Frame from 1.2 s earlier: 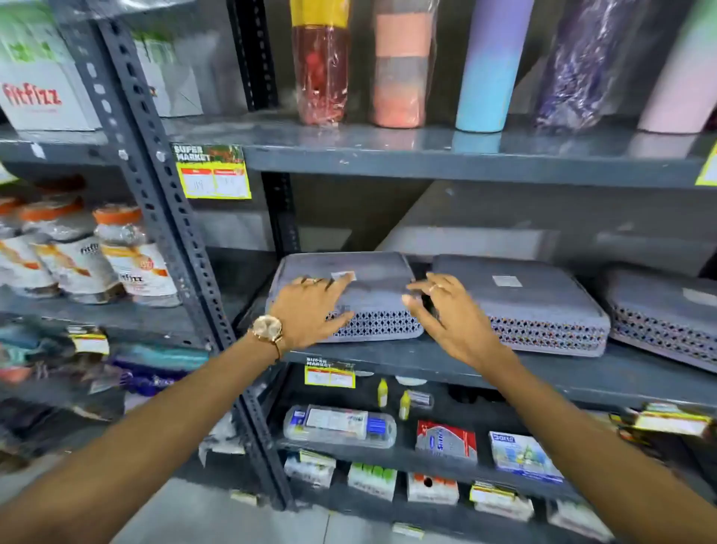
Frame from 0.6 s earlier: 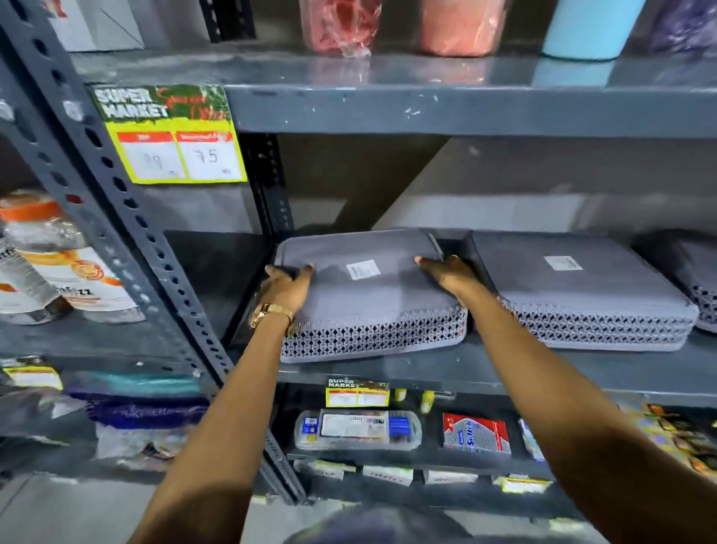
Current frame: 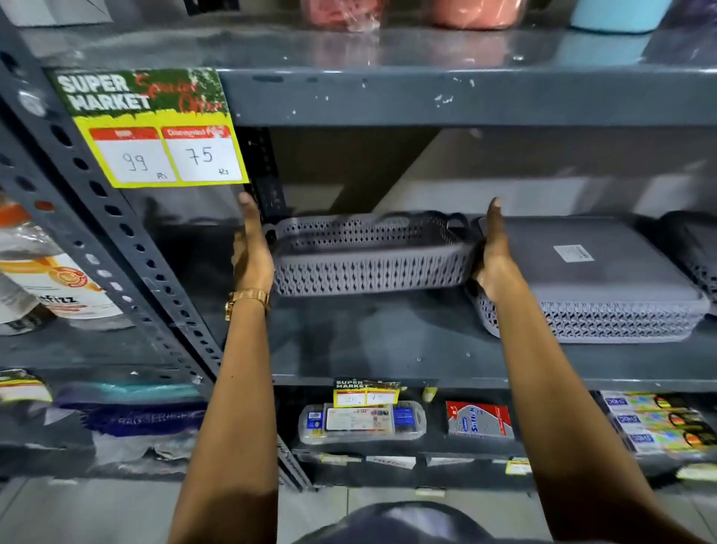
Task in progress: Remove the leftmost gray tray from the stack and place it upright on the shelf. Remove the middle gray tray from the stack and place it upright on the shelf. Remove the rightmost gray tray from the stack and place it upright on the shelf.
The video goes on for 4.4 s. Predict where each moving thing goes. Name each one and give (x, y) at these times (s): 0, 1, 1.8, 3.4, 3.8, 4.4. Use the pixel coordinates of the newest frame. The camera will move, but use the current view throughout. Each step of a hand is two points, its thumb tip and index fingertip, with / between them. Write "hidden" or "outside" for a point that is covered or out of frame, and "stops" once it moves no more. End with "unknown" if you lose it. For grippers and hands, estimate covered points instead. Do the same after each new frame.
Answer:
gray perforated plastic tray: (370, 256) (311, 288) stops
gray perforated plastic tray: (588, 275) (583, 278) (596, 231) (578, 287) stops
gray perforated plastic tray: (692, 249) (692, 249) (692, 249) outside outside outside
left hand: (240, 197)/(248, 222) (527, 242)/(491, 224) (552, 211)/(497, 208) outside/(712, 228) unknown
right hand: (497, 191)/(463, 224) (599, 225)/(593, 244) outside outside outside outside

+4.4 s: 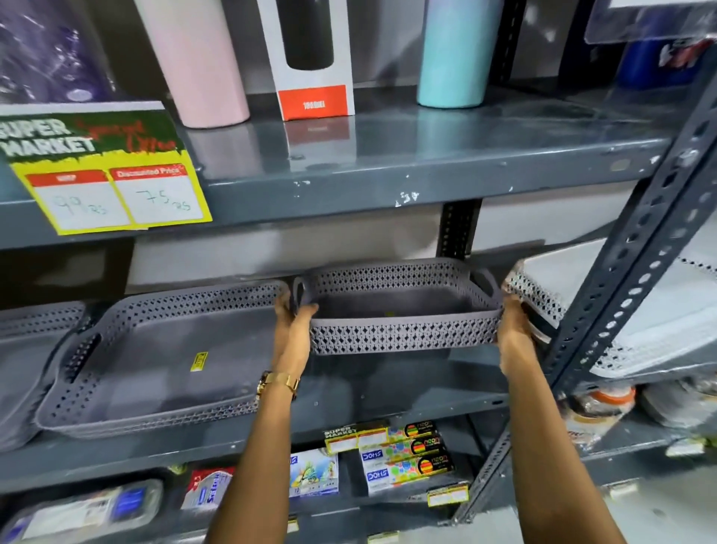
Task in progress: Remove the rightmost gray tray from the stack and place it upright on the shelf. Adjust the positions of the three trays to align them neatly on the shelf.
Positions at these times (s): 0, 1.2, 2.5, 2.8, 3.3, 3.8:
gray perforated plastic tray: (28, 370) (9, 379) (17, 381) (9, 390) (10, 389) (14, 387)
gray perforated plastic tray: (168, 357) (174, 362) (177, 361) (173, 370) stops
gray perforated plastic tray: (398, 305) (382, 329) (392, 330) (392, 337) (391, 340) (385, 340)
left hand: (314, 304)/(291, 290) (61, 389)/(45, 354) (53, 388)/(51, 376) (45, 400)/(42, 381) (45, 400)/(42, 380) (41, 399)/(39, 397)
right hand: (502, 284)/(497, 305) (261, 350)/(290, 343) (277, 348)/(302, 351) (277, 356)/(301, 369) (276, 360)/(301, 377) (276, 358)/(307, 372)

